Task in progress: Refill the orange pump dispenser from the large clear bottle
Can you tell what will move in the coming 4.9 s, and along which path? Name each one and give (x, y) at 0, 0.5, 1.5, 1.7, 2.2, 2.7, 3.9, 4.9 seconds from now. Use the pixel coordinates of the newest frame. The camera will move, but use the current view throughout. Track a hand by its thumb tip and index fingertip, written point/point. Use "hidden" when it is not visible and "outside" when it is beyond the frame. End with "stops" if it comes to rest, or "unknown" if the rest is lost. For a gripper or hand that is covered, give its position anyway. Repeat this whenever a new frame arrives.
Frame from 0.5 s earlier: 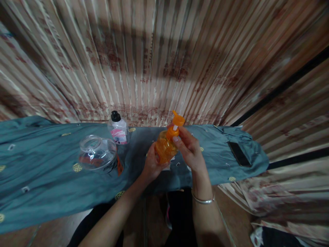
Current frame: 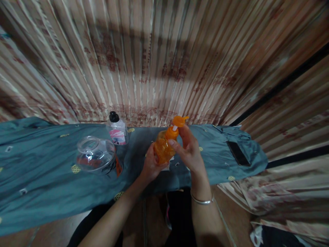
left hand: (170, 161)/(160, 143) (174, 158)/(156, 132) (170, 141)/(168, 131) (171, 141)/(168, 132) (171, 145)/(167, 132) (170, 142)/(167, 131) (172, 148)/(165, 132) (173, 149)/(165, 132)
right hand: (167, 139)/(172, 123) (171, 136)/(168, 130) (166, 138)/(163, 128) (166, 138)/(164, 130) (163, 137)/(169, 130) (169, 140)/(165, 131) (162, 141)/(169, 127) (161, 139)/(169, 131)

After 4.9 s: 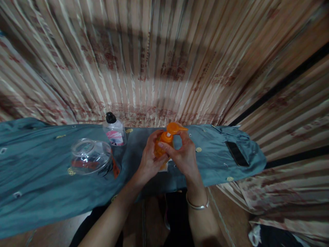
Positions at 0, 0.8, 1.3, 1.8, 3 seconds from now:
orange pump dispenser bottle: (163, 144) (163, 145) (163, 145) (162, 145) (145, 144)
left hand: (171, 150)/(163, 134) (170, 150)/(163, 134) (170, 150)/(163, 134) (171, 150)/(162, 134) (156, 157)/(141, 138)
right hand: (158, 141)/(167, 133) (162, 143)/(162, 133) (163, 143)/(162, 131) (160, 142)/(162, 130) (166, 147)/(169, 137)

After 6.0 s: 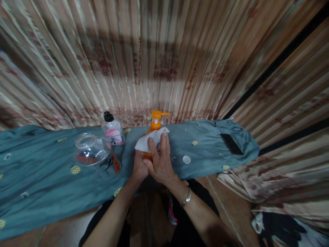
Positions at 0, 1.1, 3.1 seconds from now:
orange pump dispenser bottle: (153, 138) (161, 140) (161, 138)
white tissue: (151, 140) (171, 141) (172, 133)
right hand: (140, 161)/(145, 141) (160, 151)/(172, 134) (151, 146)/(169, 128)

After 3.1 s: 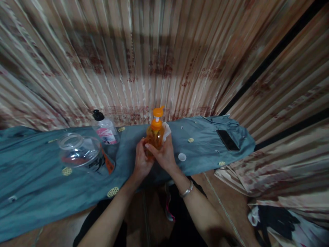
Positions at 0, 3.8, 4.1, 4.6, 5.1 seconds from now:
orange pump dispenser bottle: (155, 137) (162, 123) (172, 121) (171, 123) (168, 126)
white tissue: (167, 131) (155, 160) stops
left hand: (153, 149)/(147, 139) (164, 125)/(162, 121) (173, 124)/(170, 120) (169, 134)/(166, 128) (154, 162)/(148, 147)
right hand: (144, 145)/(163, 126) (158, 141)/(168, 125) (168, 138)/(174, 127) unknown

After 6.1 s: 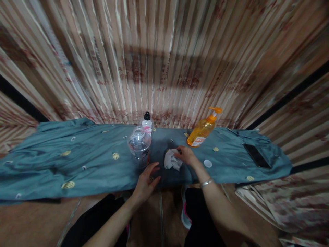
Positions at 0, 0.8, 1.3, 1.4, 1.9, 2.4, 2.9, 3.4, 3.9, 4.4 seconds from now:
small clear bottle with pink label: (147, 127) (147, 127) (171, 152) (169, 163) (167, 163) (167, 166) stops
black bottle cap: (147, 116) (148, 116) (183, 133) (180, 144) (173, 142) (167, 142) (170, 143) (169, 144) (171, 144) (172, 144)
left hand: (158, 176)/(159, 163) (163, 169)/(162, 161) (171, 178)/(156, 152) (174, 181)/(157, 152) (171, 177)/(159, 154) (171, 183)/(162, 158) (169, 181)/(161, 158) stops
right hand: (175, 153)/(175, 152) (143, 129)/(147, 117) (172, 145)/(179, 142) (170, 155)/(177, 151) (166, 142)/(168, 143) (165, 142)/(164, 142) (166, 148)/(168, 143) (166, 149)/(170, 144) (168, 149)/(170, 146) (169, 149)/(171, 144)

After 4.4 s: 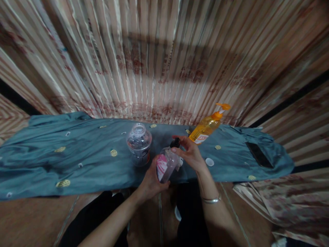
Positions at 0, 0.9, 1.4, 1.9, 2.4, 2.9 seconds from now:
small clear bottle with pink label: (167, 165) (167, 164) (168, 158) (183, 143) (181, 145) (181, 144)
black bottle cap: (175, 143) (199, 159) stops
left hand: (168, 181)/(162, 156) (168, 181)/(161, 157) (171, 173)/(159, 149) (173, 178)/(160, 151) (130, 159)/(126, 157) (146, 154)/(137, 145)
right hand: (171, 148)/(173, 143) (199, 161)/(198, 157) (170, 166)/(171, 149) (176, 147)/(182, 140) (175, 148)/(182, 139) (175, 152)/(182, 141)

